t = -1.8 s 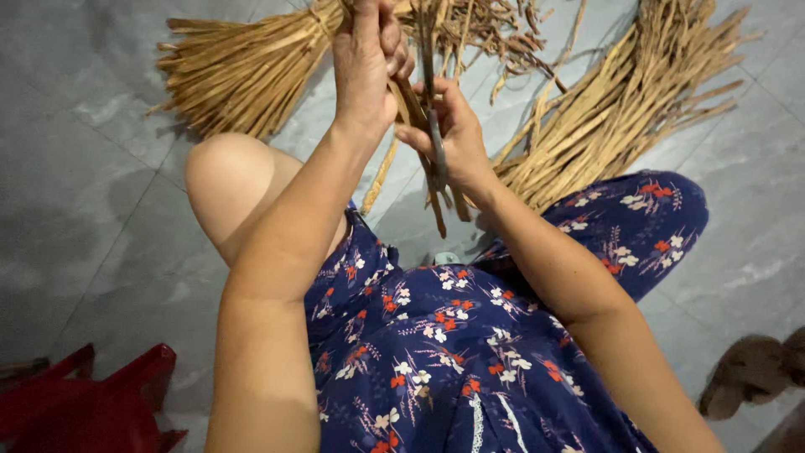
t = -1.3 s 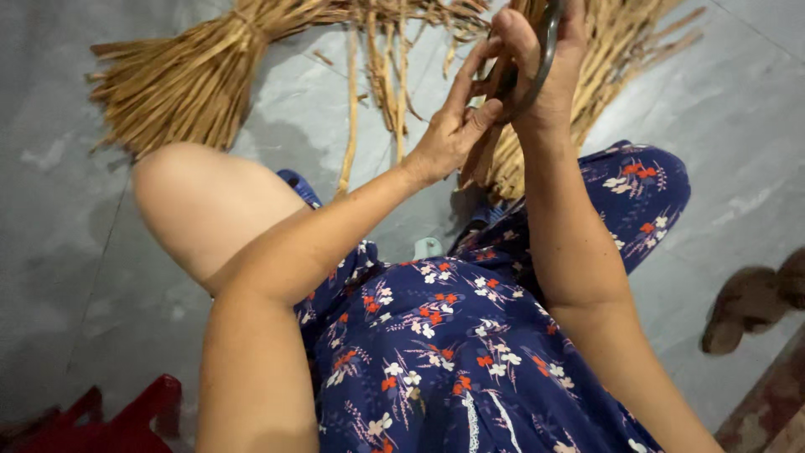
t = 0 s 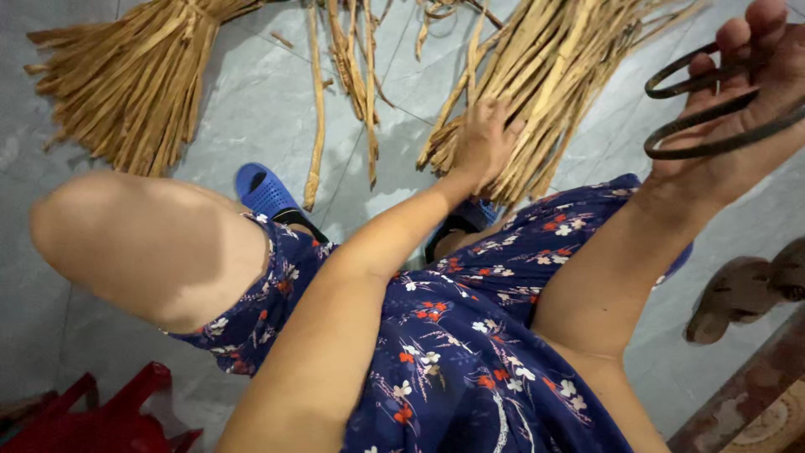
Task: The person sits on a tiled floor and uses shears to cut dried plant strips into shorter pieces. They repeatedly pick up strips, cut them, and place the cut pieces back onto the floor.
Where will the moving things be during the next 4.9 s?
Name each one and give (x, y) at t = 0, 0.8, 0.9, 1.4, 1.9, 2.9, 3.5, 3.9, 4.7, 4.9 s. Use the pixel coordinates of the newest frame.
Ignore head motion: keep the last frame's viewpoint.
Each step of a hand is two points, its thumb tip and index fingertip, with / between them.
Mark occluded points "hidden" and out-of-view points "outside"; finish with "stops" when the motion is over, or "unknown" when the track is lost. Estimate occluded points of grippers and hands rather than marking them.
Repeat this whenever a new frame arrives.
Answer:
black metal shears: (742, 94) (620, 67) (612, 59) (608, 50) (596, 49) (620, 33) (614, 33) (605, 31) (552, 17) (554, 8)
bunch of long dried plant strips: (352, 69) (352, 69) (326, 86) (331, 75) (260, 107) (299, 64) (280, 88) (293, 83) (286, 57) (313, 36)
left hand: (519, 125)/(505, 99) (345, 145)/(344, 136) (343, 148)/(346, 137) (371, 122)/(348, 108) (301, 134)/(279, 138) (335, 109)/(325, 107) (311, 113)/(314, 103) (322, 111)/(319, 100) (323, 69)/(302, 67) (355, 69)/(319, 66)
right hand: (798, 52)/(772, 39) (648, 31)/(633, 3) (636, 26)/(623, 2) (615, 29)/(613, 14) (608, 19)/(600, 1) (614, 18)/outside (604, 16)/outside (598, 10)/outside (524, 6)/outside (524, 1)/outside

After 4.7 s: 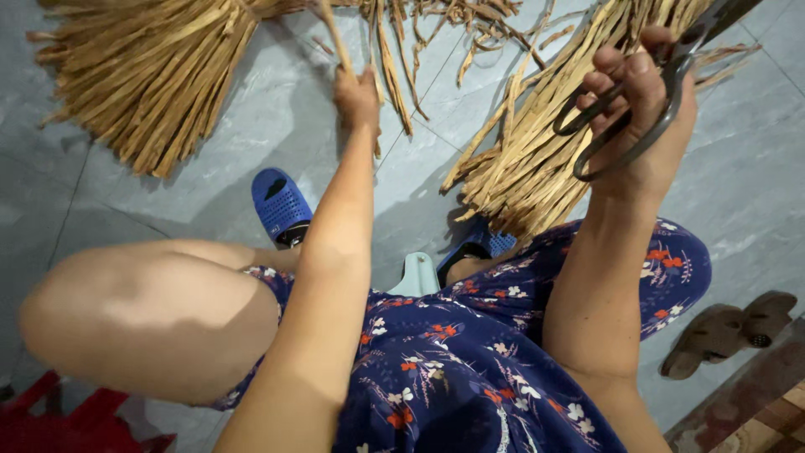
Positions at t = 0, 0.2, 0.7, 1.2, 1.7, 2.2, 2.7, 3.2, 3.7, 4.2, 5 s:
black metal shears: (667, 73) (672, 65) (663, 58) (643, 70) (645, 60) (617, 61) (517, 50) (640, 51) (632, 48) (475, 110) (431, 112)
bunch of long dried plant strips: (342, 53) (371, 37) (354, 38) (352, 45) (333, 35) (341, 28) (401, 68) (215, 70) (171, 87) (322, 71) (405, 64)
left hand: (369, 69)/(347, 63) (401, 74)/(363, 64) (369, 79)/(362, 74) (381, 98)/(378, 94) (380, 93)/(347, 99) (384, 93)/(382, 88) (418, 167)/(415, 152) (229, 156)/(241, 142) (98, 35)/(141, 64) (341, 75)/(341, 48) (407, 161)/(407, 135)
right hand: (646, 58)/(654, 34) (648, 54)/(658, 33) (637, 48)/(647, 28) (625, 49)/(639, 25) (613, 53)/(627, 27) (575, 46)/(595, 24) (474, 45)/outside (612, 29)/outside (636, 10)/outside (452, 114)/(432, 70) (372, 133)/(403, 95)

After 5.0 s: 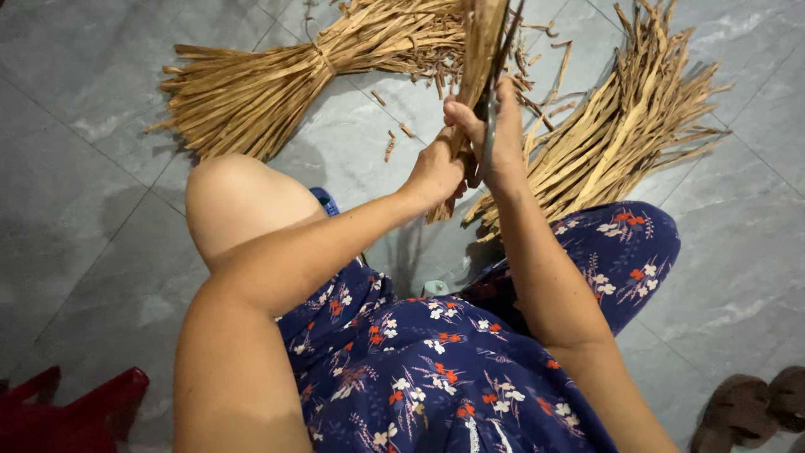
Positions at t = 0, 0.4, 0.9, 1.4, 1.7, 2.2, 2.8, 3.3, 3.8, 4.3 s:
black metal shears: (493, 94) (493, 89) (424, 161) (443, 149) (489, 118) (473, 132) (480, 119) (515, 100) (570, 87) (596, 96)
bunch of long dried plant strips: (472, 82) (469, 87) (386, 91) (355, 70) (376, 70) (382, 69) (385, 69) (400, 69) (383, 60) (363, 74)
left hand: (463, 152)/(464, 138) (434, 85)/(435, 112) outside (379, 14)/(367, 12) (421, 60)/(391, 33) (403, 43)/(400, 44) (412, 58)/(402, 49) (421, 71)/(412, 49) (400, 65)/(397, 51) (374, 86)/(371, 73)
right hand: (451, 104)/(474, 85) (451, 116)/(469, 88) (394, 173)/(401, 148) (414, 152)/(428, 128) (458, 126)/(480, 97) (443, 134)/(458, 123) (451, 125)/(462, 119) (481, 101)/(502, 83) (542, 83)/(550, 80) (564, 84)/(583, 72)

